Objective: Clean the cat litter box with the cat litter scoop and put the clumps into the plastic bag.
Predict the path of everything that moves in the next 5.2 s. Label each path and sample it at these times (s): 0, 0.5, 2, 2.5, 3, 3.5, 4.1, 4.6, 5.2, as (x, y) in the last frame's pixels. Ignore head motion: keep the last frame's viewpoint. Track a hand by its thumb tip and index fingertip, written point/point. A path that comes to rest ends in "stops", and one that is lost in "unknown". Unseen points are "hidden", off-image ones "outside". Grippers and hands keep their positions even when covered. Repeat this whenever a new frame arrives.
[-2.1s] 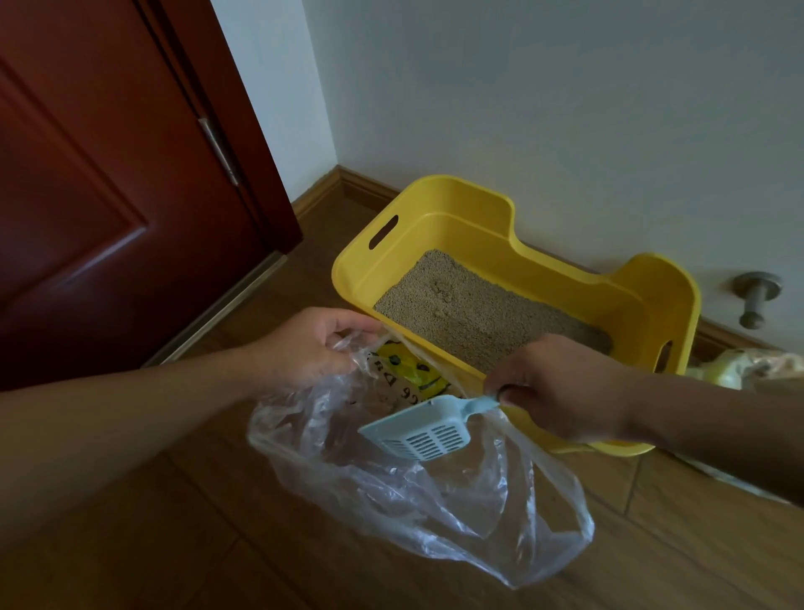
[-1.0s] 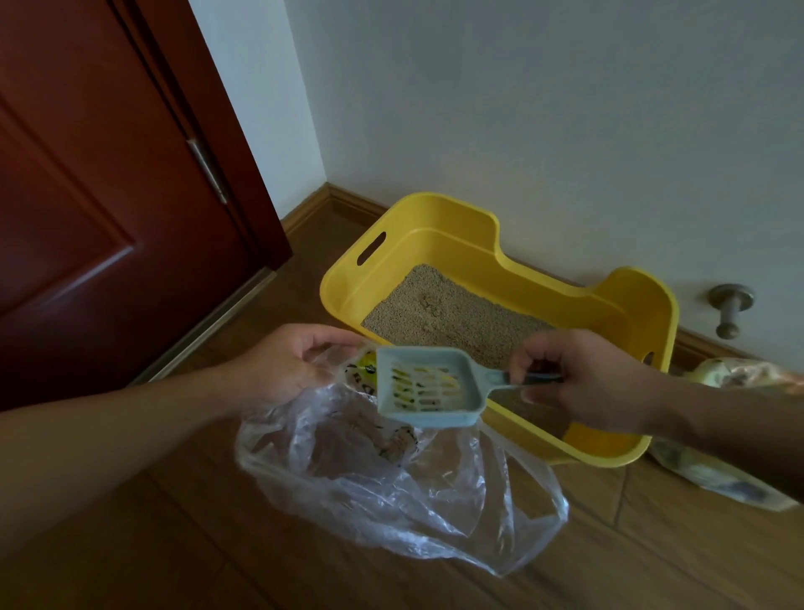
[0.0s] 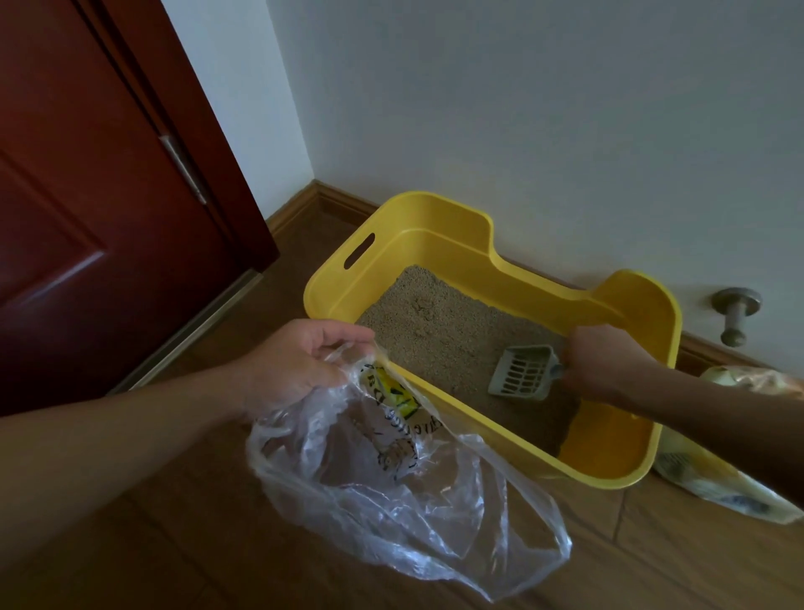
light blue litter scoop: (530, 372) (463, 351) (431, 322) (443, 332) (430, 434) (402, 460) (402, 437) (424, 388) (499, 338)
clear plastic bag with yellow smiley: (400, 472) (395, 471) (386, 467) (387, 473) (380, 490) (381, 479) (375, 484) (381, 476) (390, 472)
left hand: (346, 387)/(375, 339) (338, 384)/(375, 338) (327, 388)/(357, 340) (318, 391)/(350, 345) (316, 398)/(341, 350) (318, 397)/(343, 349) (311, 397)/(340, 350) (314, 399)/(342, 351) (333, 387)/(361, 338)
right hand: (564, 365)/(572, 376) (502, 353)/(495, 362) (491, 339)/(477, 335) (514, 351)/(497, 342) (514, 428)/(496, 423) (480, 423)/(457, 433) (478, 412)/(473, 431) (510, 385)/(499, 387) (564, 359)/(549, 345)

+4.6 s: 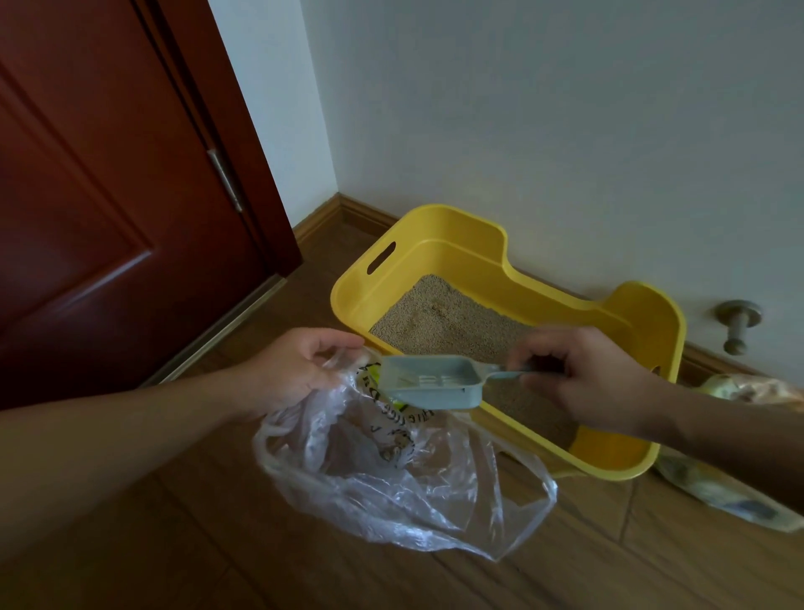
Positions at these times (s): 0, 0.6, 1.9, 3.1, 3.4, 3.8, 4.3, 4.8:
light blue litter scoop: (442, 380) (511, 340) (465, 313) (458, 294) (469, 288) (474, 286) (476, 293) (461, 358)
clear plastic bag with yellow smiley: (400, 463) (409, 458) (398, 429) (398, 420) (397, 428) (400, 435) (412, 449) (407, 465)
left hand: (339, 389)/(366, 347) (358, 378)/(384, 334) (371, 369)/(397, 330) (376, 369)/(399, 329) (369, 372)/(396, 328) (371, 374)/(394, 330) (367, 376)/(394, 334) (357, 382)/(383, 341)
right hand: (521, 380)/(512, 380) (572, 360)/(557, 347) (502, 311)/(492, 317) (503, 307)/(490, 301) (516, 302)/(503, 294) (521, 303)/(511, 295) (531, 315)/(520, 304) (532, 371)/(520, 360)

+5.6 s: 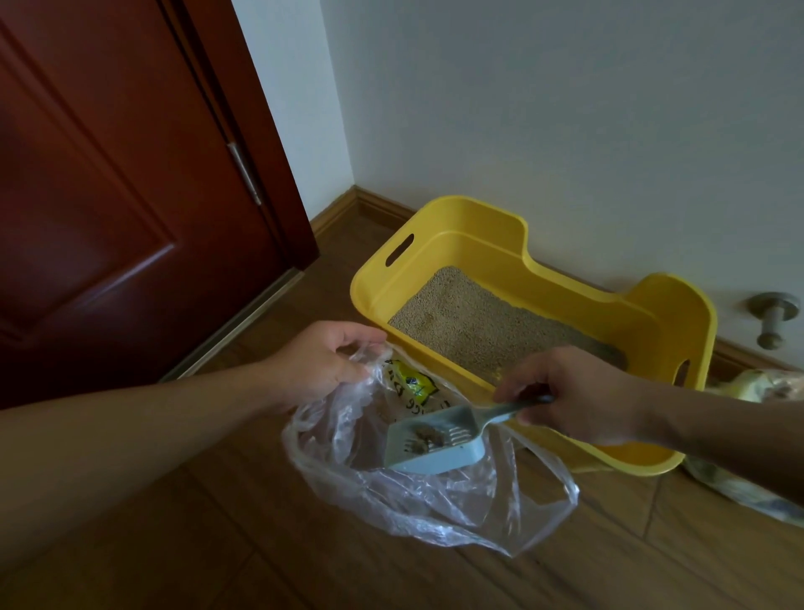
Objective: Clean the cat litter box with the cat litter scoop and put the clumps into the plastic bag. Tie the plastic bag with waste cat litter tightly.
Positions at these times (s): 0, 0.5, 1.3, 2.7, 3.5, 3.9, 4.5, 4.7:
light blue litter scoop: (445, 436) (432, 424) (444, 383) (446, 289) (443, 305) stops
clear plastic bag with yellow smiley: (421, 463) (416, 461) (416, 456) (410, 423) (407, 450) (398, 462) (363, 461) (353, 458)
left hand: (366, 375)/(384, 336) (361, 376)/(384, 340) (362, 379)/(381, 344) (374, 367)/(397, 333) (373, 380)/(388, 344) (321, 421)/(355, 379) (280, 430)/(302, 380) (273, 420)/(284, 386)
right hand: (513, 413)/(493, 408) (501, 399)/(482, 407) (517, 381)/(511, 392) (448, 332)/(460, 314) (460, 334)/(463, 309) (471, 384)/(466, 357) (454, 454)/(438, 413) (450, 458)/(451, 425)

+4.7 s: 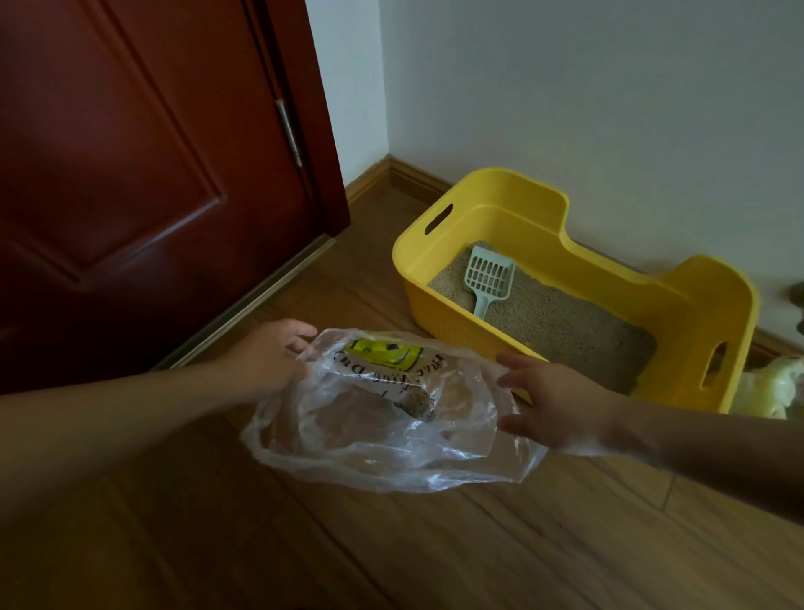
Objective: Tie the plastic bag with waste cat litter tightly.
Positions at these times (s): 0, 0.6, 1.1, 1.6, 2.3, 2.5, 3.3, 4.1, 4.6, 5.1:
clear plastic bag with yellow smiley: (392, 413) (409, 387) (419, 366) (445, 373) (468, 372) (455, 364) (460, 378) (467, 363) (450, 373) (451, 370)
left hand: (315, 372)/(325, 342) (342, 327)/(348, 316) (380, 285)/(397, 261) (428, 238)/(431, 238) (475, 301)/(477, 262) (457, 290)/(451, 247) (470, 286)/(471, 282) (473, 279)/(473, 272) (463, 278)/(468, 238) (482, 275)/(468, 264)
right hand: (490, 416)/(488, 388) (481, 383)/(474, 332) (457, 335)/(439, 293) (425, 294)/(439, 310) (472, 302)/(444, 269) (492, 305)/(456, 259) (465, 297)/(450, 268) (471, 252)/(474, 280) (443, 293)/(436, 316) (438, 284)/(447, 312)

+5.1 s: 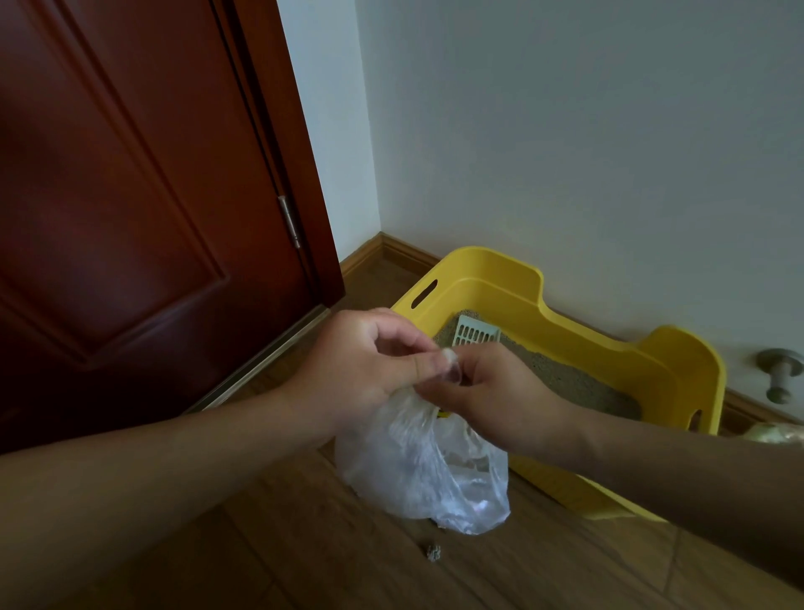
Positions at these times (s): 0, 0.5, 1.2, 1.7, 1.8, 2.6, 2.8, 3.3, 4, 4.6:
clear plastic bag with yellow smiley: (425, 453) (424, 442) (432, 445) (439, 451) (434, 452) (415, 430) (412, 434) (417, 422) (419, 404) (418, 410)
left hand: (449, 363)/(438, 352) (435, 375)/(420, 352) (449, 385)/(410, 385) (431, 378)/(427, 382) (424, 374)/(419, 379) (425, 375)/(419, 357) (418, 352)/(418, 354) (401, 335)/(393, 350) (307, 341)/(303, 357) (300, 353)/(298, 367)
right hand: (411, 371)/(423, 394) (428, 360)/(424, 356) (430, 351)/(438, 358) (427, 363)/(439, 350) (426, 363)/(425, 371) (423, 362)/(426, 388) (425, 365)/(426, 379) (449, 352)/(449, 363) (529, 360)/(540, 374) (539, 371)/(550, 384)

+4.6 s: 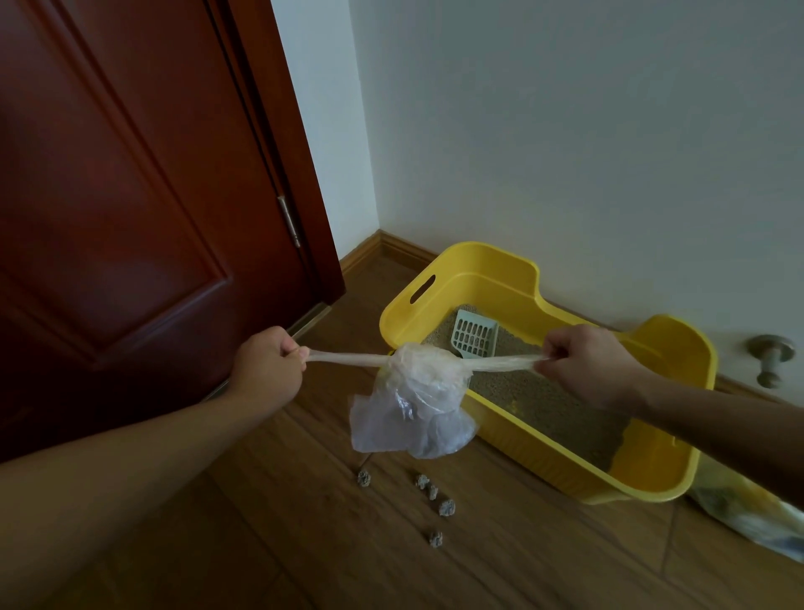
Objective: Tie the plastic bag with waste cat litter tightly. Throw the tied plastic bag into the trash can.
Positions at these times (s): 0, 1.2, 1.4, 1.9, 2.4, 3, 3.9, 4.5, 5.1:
clear plastic bag with yellow smiley: (417, 400) (423, 418) (422, 411) (412, 393) (408, 392) (399, 373) hidden hidden hidden
left hand: (302, 348)/(301, 361) (415, 341)/(427, 327) (431, 352)/(433, 323) (426, 336)/(425, 308) (423, 343)/(421, 316) (396, 306)/(407, 294) unknown
right hand: (534, 360)/(544, 373) (467, 320)/(466, 319) (462, 326)/(466, 319) (437, 314)/(430, 303) (416, 339)/(418, 313) (422, 305)/(416, 301) unknown

